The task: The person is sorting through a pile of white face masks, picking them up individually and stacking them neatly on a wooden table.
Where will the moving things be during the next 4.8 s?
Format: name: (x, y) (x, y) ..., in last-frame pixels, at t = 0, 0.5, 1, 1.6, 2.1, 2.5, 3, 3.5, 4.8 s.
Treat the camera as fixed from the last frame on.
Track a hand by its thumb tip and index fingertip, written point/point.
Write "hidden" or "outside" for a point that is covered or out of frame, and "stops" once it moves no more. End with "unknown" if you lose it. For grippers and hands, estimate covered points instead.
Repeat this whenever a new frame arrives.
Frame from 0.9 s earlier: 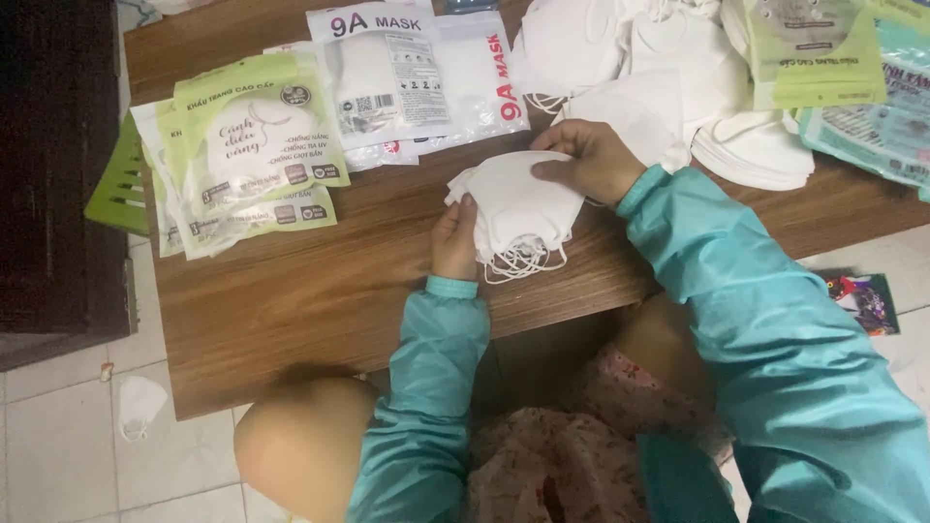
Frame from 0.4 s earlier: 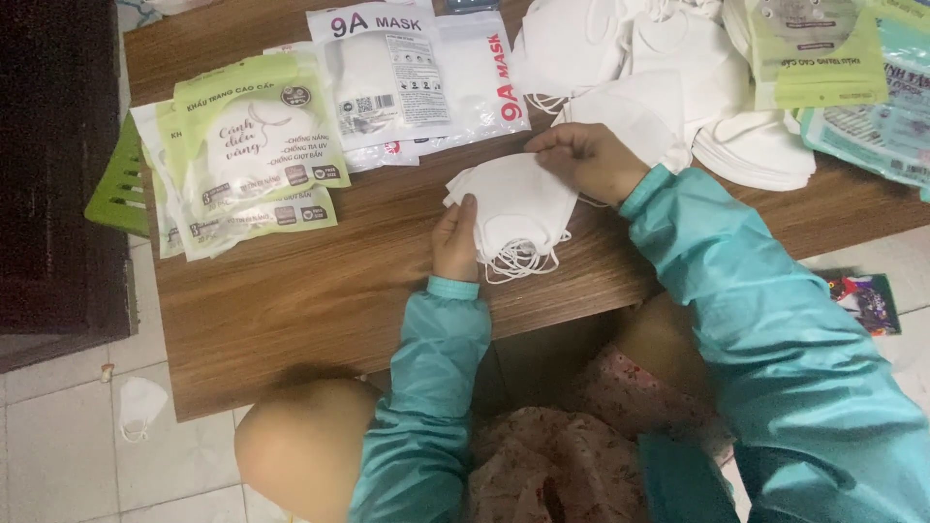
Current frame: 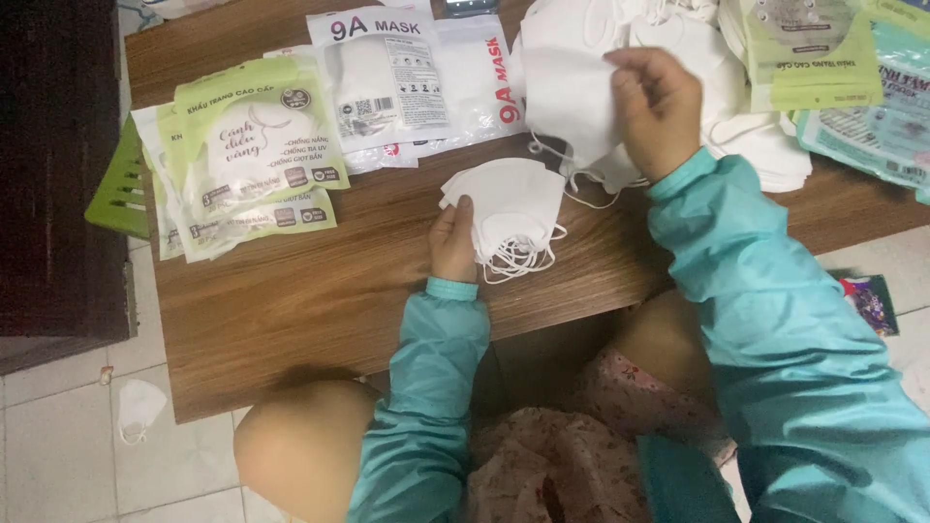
stack of white face masks: (506, 215) (505, 219) (508, 215) (508, 217) (509, 217) (509, 218) (512, 225) (485, 216) (475, 221)
white face mask: (571, 96) (505, 207) (510, 201) (509, 203) (510, 203) (510, 203) hidden hidden hidden
white face mask: hidden (623, 125) (608, 133) (604, 134) (604, 135) (603, 135) (550, 174) (484, 201) hidden
left hand: (462, 202)/(474, 197) (469, 205)/(476, 198) (475, 208)/(476, 197) (476, 209)/(477, 199) (476, 210)/(477, 198) (477, 211)/(478, 201) (482, 206)/(479, 200) (453, 211)/(441, 203) (422, 225)/(433, 201)
right hand: (619, 84)/(607, 64) (531, 171)/(518, 167) (623, 138)/(628, 104) (626, 137)/(635, 115) (622, 131)/(629, 115) (625, 139)/(626, 120) (564, 163)/(558, 148) (529, 199)/(508, 156) (488, 237)/(488, 200)

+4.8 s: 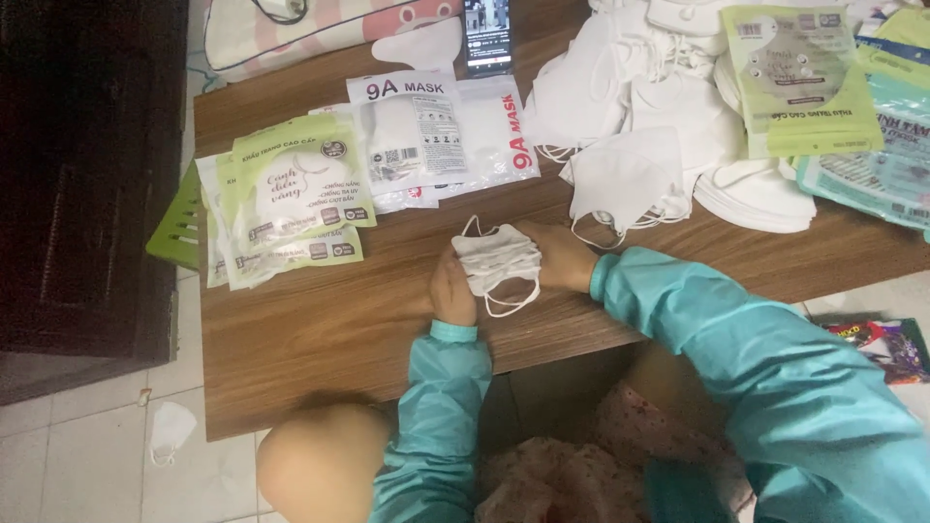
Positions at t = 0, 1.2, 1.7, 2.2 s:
stack of white face masks: (497, 259) (497, 280) (496, 279) (482, 278)
left hand: (447, 261)/(457, 240) (474, 235)/(491, 248) (473, 230)/(519, 235) unknown
right hand: (509, 274)/(509, 240) (525, 255)/(516, 219) (517, 264)/(509, 245) (519, 272)/(503, 235)

